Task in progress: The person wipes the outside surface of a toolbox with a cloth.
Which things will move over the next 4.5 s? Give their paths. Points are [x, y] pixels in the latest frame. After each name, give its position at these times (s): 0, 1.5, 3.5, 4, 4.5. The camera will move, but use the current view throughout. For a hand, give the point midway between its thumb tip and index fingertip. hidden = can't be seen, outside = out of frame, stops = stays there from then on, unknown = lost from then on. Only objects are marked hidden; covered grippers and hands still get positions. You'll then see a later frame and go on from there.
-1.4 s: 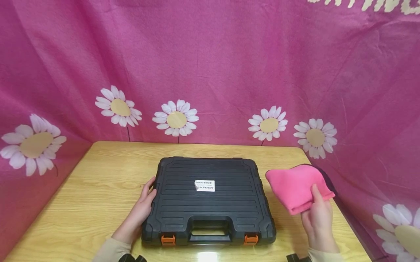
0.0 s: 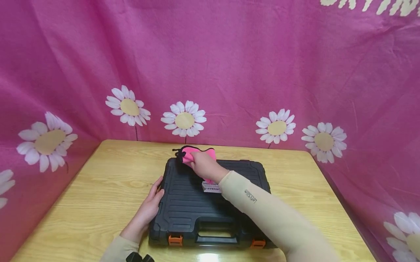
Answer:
pink cloth with black trim: [198, 159] [187, 195] [201, 169] [207, 160] [208, 159]
right hand: [194, 160] [181, 208] [200, 176] [210, 160] [207, 168]

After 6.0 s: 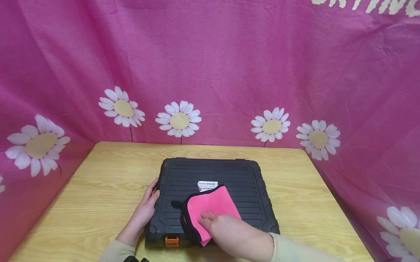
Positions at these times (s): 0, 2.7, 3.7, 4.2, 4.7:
pink cloth with black trim: [211, 211] [228, 162] [237, 204] [240, 220] [237, 210]
right hand: [208, 220] [223, 172] [231, 210] [229, 239] [234, 221]

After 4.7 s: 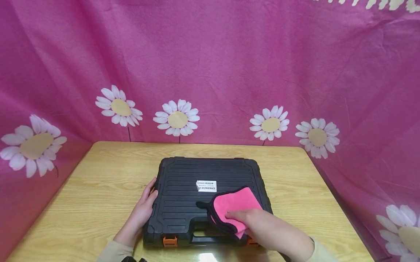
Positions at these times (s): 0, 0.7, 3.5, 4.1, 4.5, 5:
pink cloth with black trim: [236, 210] [239, 170] hidden [258, 222] [270, 206] [285, 185]
right hand: [232, 220] [229, 175] unknown

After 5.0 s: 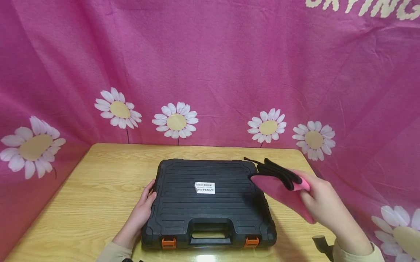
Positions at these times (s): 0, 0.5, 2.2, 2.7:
pink cloth with black trim: [282, 186] [291, 173] [288, 188] [289, 190]
right hand: [290, 177] [300, 167] [276, 190] [276, 197]

